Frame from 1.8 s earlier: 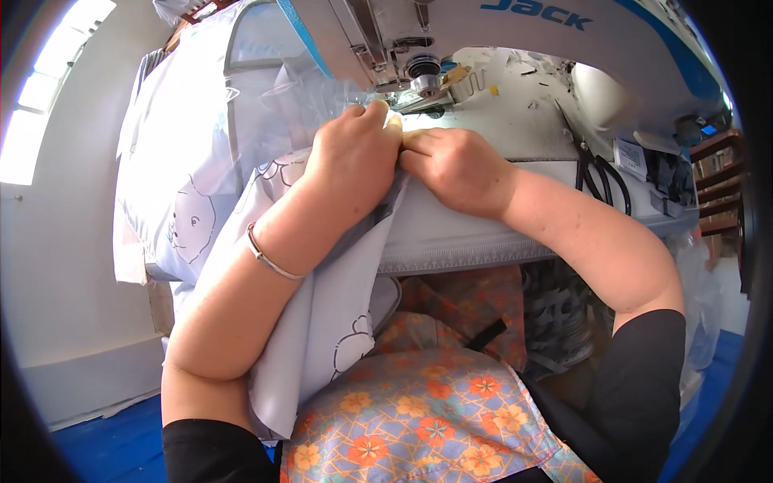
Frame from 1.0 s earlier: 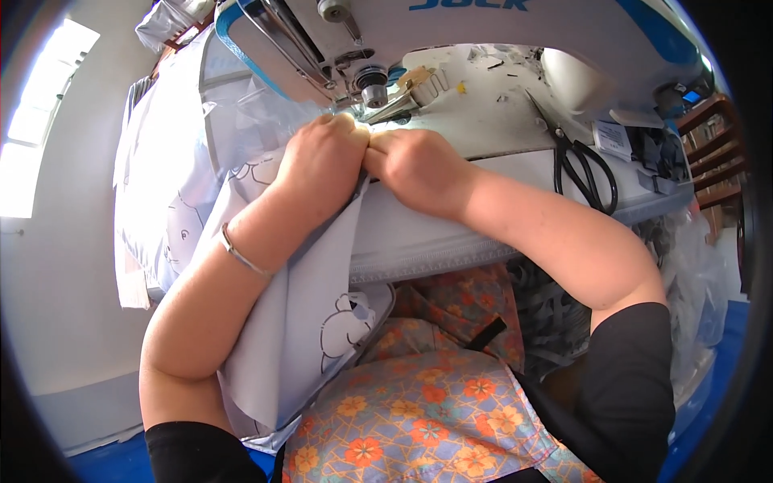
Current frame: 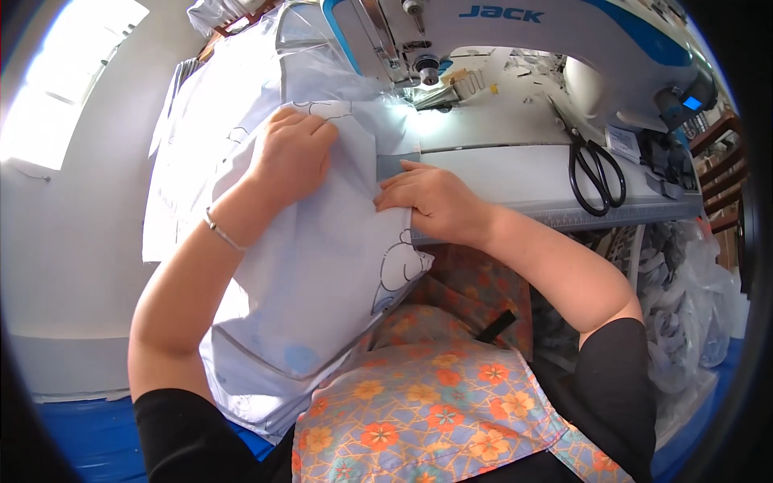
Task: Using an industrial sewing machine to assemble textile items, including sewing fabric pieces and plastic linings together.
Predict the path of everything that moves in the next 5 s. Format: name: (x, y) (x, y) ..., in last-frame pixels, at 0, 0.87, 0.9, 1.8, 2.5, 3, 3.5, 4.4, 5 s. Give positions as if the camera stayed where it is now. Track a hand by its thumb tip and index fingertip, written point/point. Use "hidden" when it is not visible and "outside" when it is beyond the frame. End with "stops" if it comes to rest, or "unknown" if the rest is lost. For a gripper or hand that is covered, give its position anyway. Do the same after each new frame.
pale lavender printed fabric cover with clear plastic lining: (308, 223) (317, 218) (318, 217) (316, 238) (334, 239) (321, 234) (321, 200) (334, 222) (335, 218)
left hand: (318, 153)/(330, 135) (344, 105)/(355, 88) (345, 106)/(359, 89) (373, 160)/(383, 146) (404, 162)/(401, 159) (399, 186)/(414, 140) (347, 319)/(364, 255) (352, 116)/(366, 103) (315, 82)/(326, 67)
right hand: (400, 209)/(382, 207) (394, 217)/(378, 214) (395, 217)/(379, 213) (409, 214)/(392, 204) (426, 188)/(410, 179) (425, 163)/(407, 150) (420, 260)/(412, 242) (452, 208)/(449, 169) (441, 211)/(420, 185)

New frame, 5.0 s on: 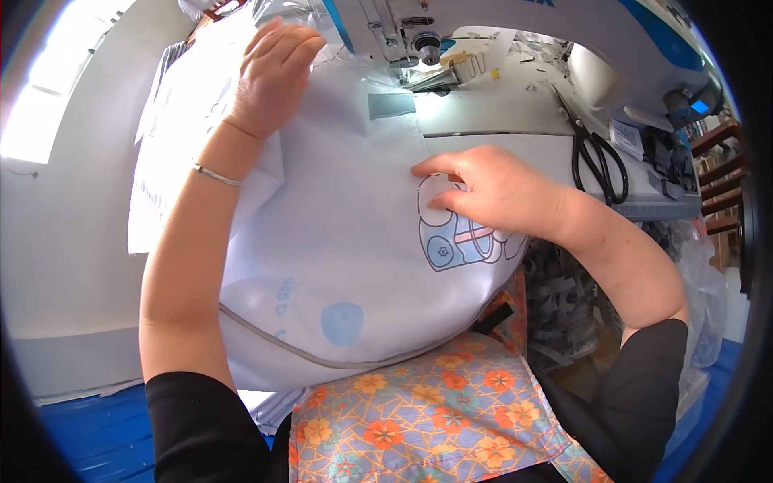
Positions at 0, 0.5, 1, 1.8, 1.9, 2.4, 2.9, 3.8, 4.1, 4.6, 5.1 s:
pale lavender printed fabric cover with clear plastic lining: (326, 205) (328, 205) (336, 227) (337, 219) (337, 216) (326, 201) (324, 177) (322, 171) (296, 158) (336, 174) (330, 177)
left hand: (308, 59)/(321, 44) (329, 78)/(340, 57) (393, 148)/(393, 141) (395, 137)/(402, 127) (394, 132)/(400, 126) (395, 120)/(400, 116) (377, 100)/(390, 92) (360, 95)/(365, 94) (388, 107)/(390, 100) (384, 99)/(391, 91) (384, 99)/(391, 93)
right hand: (440, 201)/(418, 171) (443, 208)/(424, 178) (445, 207)/(427, 184) (441, 166)/(426, 153) (437, 162)/(423, 150) (437, 151)/(423, 134) (434, 138)/(422, 121) (423, 128)/(415, 124) (420, 125)/(411, 119) stops

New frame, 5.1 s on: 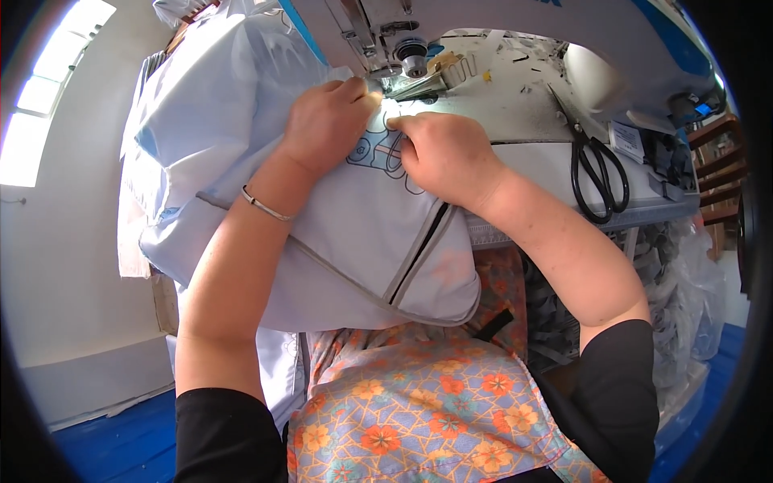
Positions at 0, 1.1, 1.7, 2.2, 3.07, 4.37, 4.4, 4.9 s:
pale lavender printed fabric cover with clear plastic lining: (314, 199) (286, 182) (297, 185) (288, 160) (284, 177) (267, 119) (261, 123) (227, 141)
left hand: (366, 111)/(373, 104) (374, 135)/(382, 120) (265, 229)/(238, 195) (214, 146)/(198, 145) (199, 101)/(195, 93) (234, 5)/(235, 7) (220, 0)/(221, 2) (254, 339)/(254, 331)
right hand: (409, 143)/(397, 130) (411, 129)/(402, 124) (426, 120)/(414, 105) (406, 261)/(391, 249) (431, 376)/(411, 325) (317, 239)/(301, 190) (314, 241)/(298, 191) (304, 221)/(297, 172)

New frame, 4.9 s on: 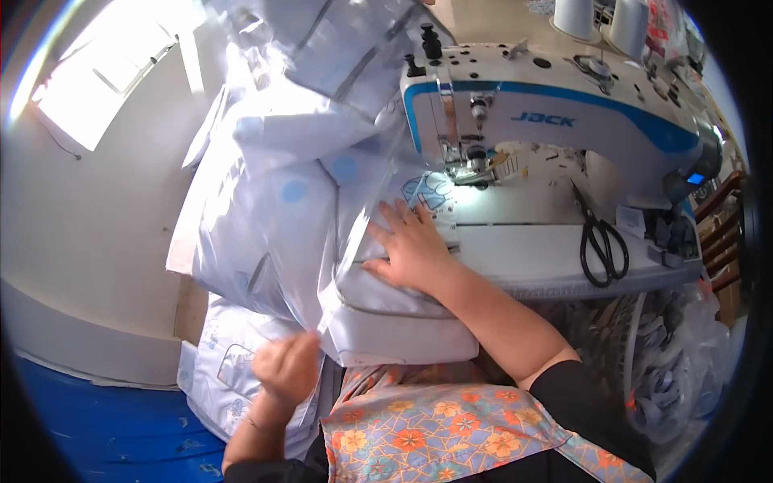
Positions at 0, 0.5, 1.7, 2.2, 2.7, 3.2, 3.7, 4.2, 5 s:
pale lavender printed fabric cover with clear plastic lining: (326, 187) (312, 211) (340, 229) (342, 222) (355, 223) (358, 221) (332, 213) (304, 225) (308, 231)
left hand: (311, 345)/(314, 337) (413, 384)/(413, 373) (426, 237)/(422, 230) (437, 238)/(433, 236) (449, 244)/(450, 236) (452, 238)/(456, 224) (409, 298)/(407, 271) (326, 272)/(340, 242) (350, 274)/(357, 245)
right hand: (368, 266)/(371, 226) (419, 301)/(411, 298) (498, 259)/(469, 235) (481, 234)/(466, 227) (481, 236)/(468, 229) (478, 241)/(463, 225) (476, 225)/(459, 210) (483, 217)/(466, 204) (539, 231)/(532, 215)

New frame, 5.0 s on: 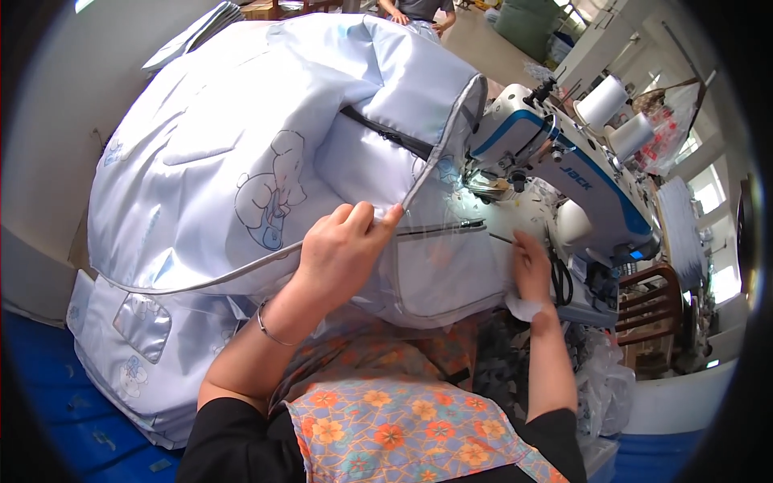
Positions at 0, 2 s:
pale lavender printed fabric cover with clear plastic lining: (314, 175) (325, 190)
left hand: (374, 236)/(400, 209) (267, 269)/(264, 246)
right hand: (517, 251)/(515, 237) (548, 303)/(530, 268)

